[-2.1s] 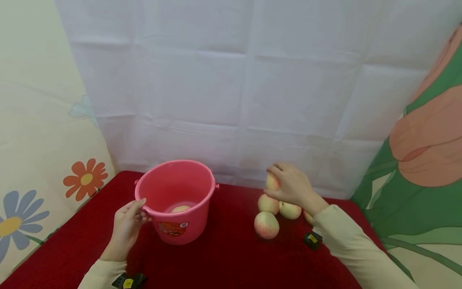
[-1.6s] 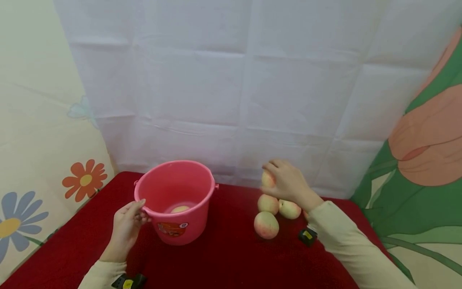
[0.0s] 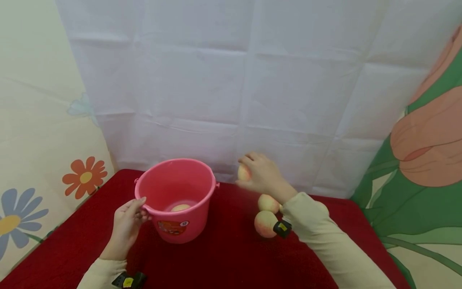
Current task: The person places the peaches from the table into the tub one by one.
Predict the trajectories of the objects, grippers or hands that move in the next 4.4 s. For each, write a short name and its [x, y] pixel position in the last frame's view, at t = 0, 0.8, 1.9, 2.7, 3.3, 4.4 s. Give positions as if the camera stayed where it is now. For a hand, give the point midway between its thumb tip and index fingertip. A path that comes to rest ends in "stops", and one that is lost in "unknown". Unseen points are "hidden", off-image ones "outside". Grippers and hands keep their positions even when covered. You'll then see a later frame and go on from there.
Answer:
pale yellow-pink peach: [245, 173] [235, 168] [215, 165] [199, 165] [186, 168] [188, 199]
right hand: [239, 173] [230, 168] [209, 165] [193, 165] [179, 169] [168, 174]

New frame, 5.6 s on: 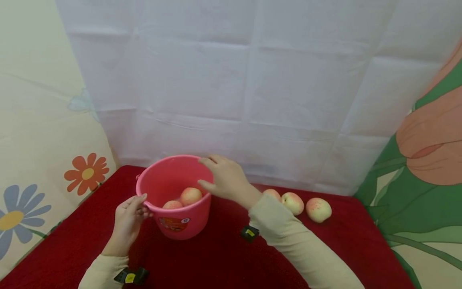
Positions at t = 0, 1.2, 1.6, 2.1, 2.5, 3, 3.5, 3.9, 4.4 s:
right hand: [199, 172] [231, 184] [236, 190] [241, 201] [247, 208] [252, 215] [254, 221] [255, 224] [259, 227]

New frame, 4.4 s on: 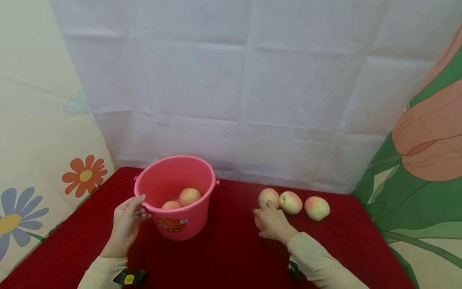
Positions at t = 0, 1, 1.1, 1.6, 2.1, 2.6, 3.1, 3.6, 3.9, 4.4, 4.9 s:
pink-blushed peach: [261, 221] [261, 218] [261, 217] [261, 213] [261, 205] [262, 198] [263, 191] [264, 182] [265, 180] [263, 172] [257, 166]
right hand: [258, 226] [259, 221] [259, 220] [260, 216] [259, 207] [259, 200] [261, 191] [262, 184] [263, 181] [262, 172] [255, 166]

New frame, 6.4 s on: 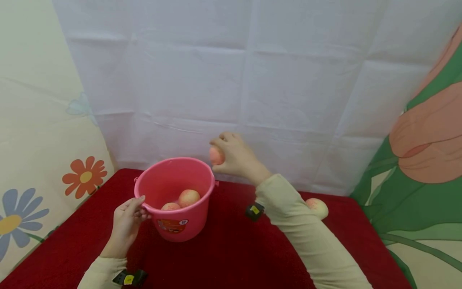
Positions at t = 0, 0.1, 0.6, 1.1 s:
pink-blushed peach: [217, 155] [214, 156] [202, 159] [193, 163]
right hand: [212, 156] [209, 157] [198, 161] [190, 164]

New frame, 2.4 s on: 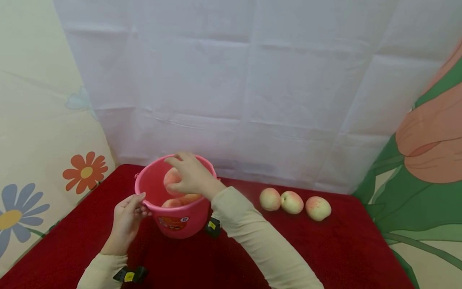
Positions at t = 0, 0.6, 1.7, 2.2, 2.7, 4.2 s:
pink-blushed peach: [174, 181] [182, 195] stops
right hand: [166, 175] [176, 175] [210, 175] [220, 179] [232, 184] [260, 201]

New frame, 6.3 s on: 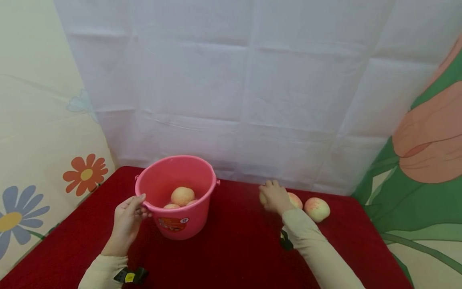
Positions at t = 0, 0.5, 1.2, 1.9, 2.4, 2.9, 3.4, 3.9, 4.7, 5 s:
yellow-green peach with pink top: [264, 197] [263, 194] [264, 188] [265, 182] [266, 179] [266, 175] [265, 170] [259, 165] [245, 165] [239, 164]
right hand: [264, 199] [263, 196] [264, 190] [265, 182] [265, 178] [265, 175] [261, 171] [256, 165] [242, 164] [236, 163]

